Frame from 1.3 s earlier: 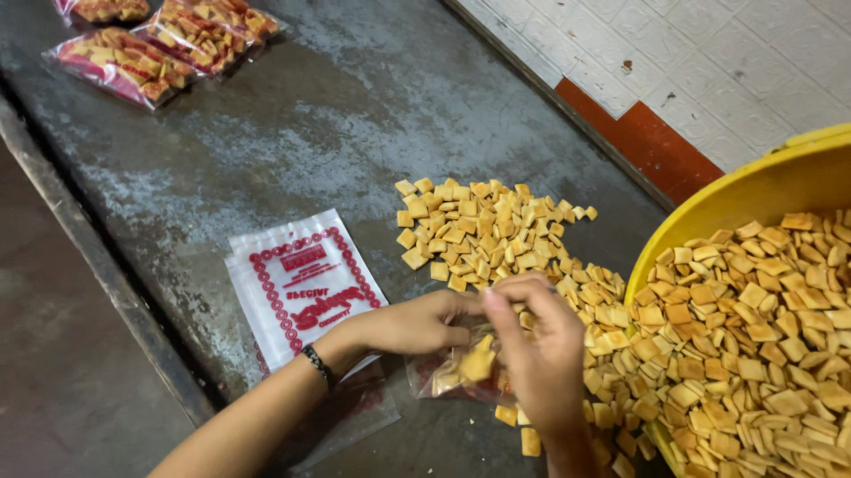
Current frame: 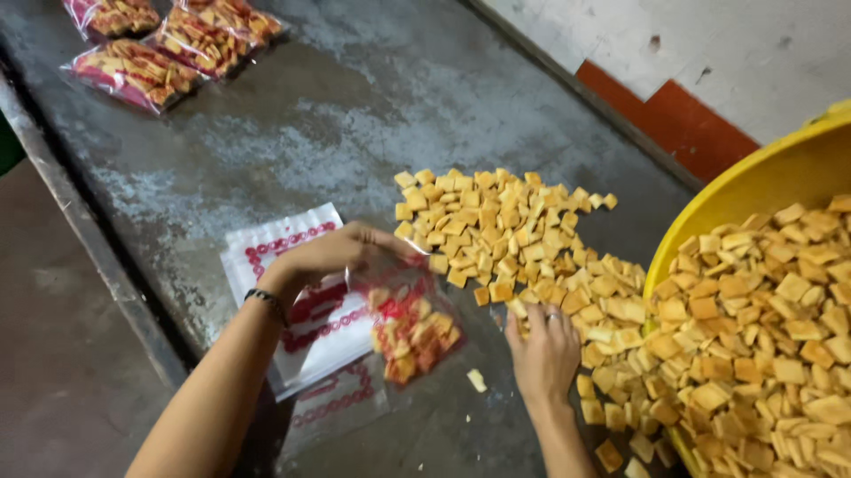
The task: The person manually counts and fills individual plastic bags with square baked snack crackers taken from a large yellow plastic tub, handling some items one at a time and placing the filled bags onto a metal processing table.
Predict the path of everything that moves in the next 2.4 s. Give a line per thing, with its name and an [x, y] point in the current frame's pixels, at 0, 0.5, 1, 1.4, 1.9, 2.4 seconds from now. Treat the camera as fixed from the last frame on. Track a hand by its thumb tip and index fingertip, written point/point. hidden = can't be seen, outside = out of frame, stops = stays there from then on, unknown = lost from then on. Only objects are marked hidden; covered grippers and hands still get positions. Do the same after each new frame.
clear red-printed plastic bag partly filled with crackers: [410, 329] [434, 334] [437, 351] [446, 362] [468, 337] [486, 344]
handful of square crackers: [521, 316] [560, 348] [567, 344] [563, 345] [610, 322] hidden
left hand: [372, 275]/[421, 270] [397, 289]/[437, 294] [399, 292]/[456, 299] [395, 311]/[451, 306] [502, 308]/[520, 288] [507, 309]/[529, 282]
right hand: [515, 321]/[526, 315] [574, 335]/[556, 344] [621, 326]/[578, 292] [638, 330]/[577, 284] [660, 297]/[640, 269] [653, 282]/[628, 301]

